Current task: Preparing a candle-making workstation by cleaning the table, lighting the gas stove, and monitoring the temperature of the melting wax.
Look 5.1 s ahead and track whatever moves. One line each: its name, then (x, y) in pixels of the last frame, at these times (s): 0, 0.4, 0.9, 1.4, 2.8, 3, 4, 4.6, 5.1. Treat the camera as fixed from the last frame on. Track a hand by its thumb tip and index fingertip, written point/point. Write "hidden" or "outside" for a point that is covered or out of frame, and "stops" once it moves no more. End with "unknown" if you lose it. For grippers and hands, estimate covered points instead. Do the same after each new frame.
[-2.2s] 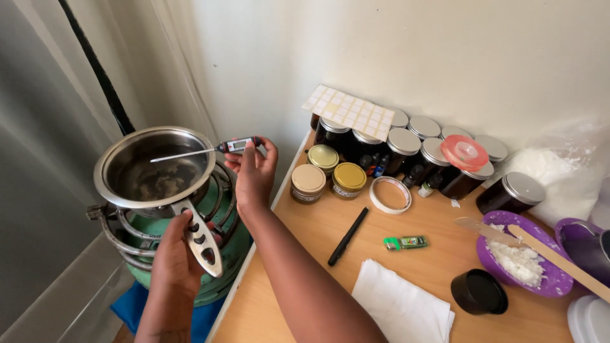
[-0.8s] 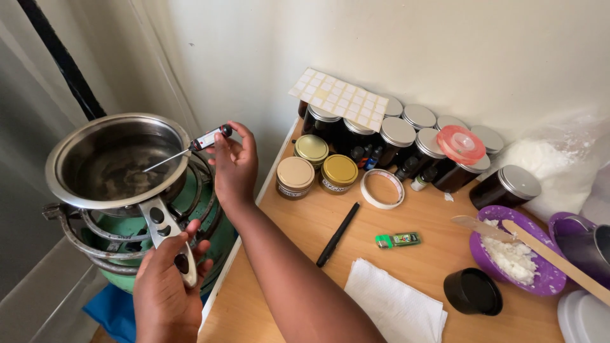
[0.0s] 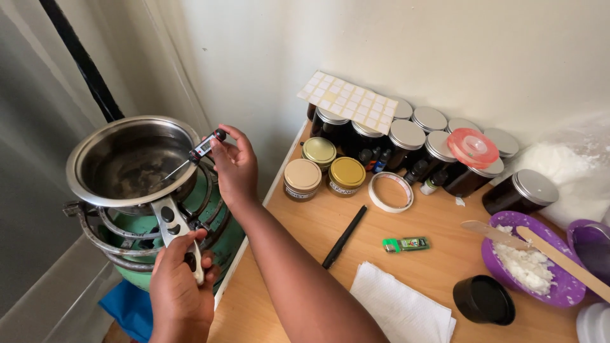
left hand: (193, 234)/(189, 239) (191, 235)/(188, 242) (190, 236)/(187, 242) (190, 235)/(189, 240) (185, 229)/(185, 220) stops

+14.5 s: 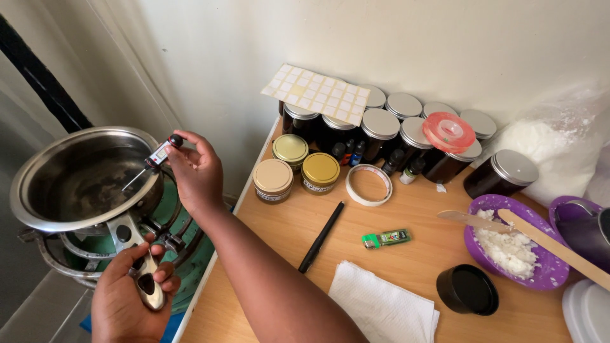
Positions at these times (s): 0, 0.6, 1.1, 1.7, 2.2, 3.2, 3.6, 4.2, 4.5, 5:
digital probe thermometer: (154, 160) (155, 160) (156, 158) (156, 157) (156, 159) (155, 159) (161, 152) (165, 153) (167, 153) (162, 158)
right hand: (168, 147)/(174, 132) (168, 146)/(174, 132) (168, 146)/(175, 132) (168, 146)/(175, 132) (168, 147)/(174, 132) (169, 146)/(174, 131) (175, 142)/(182, 125) (180, 140)/(187, 123) (181, 140)/(187, 124) (172, 145)/(178, 127)

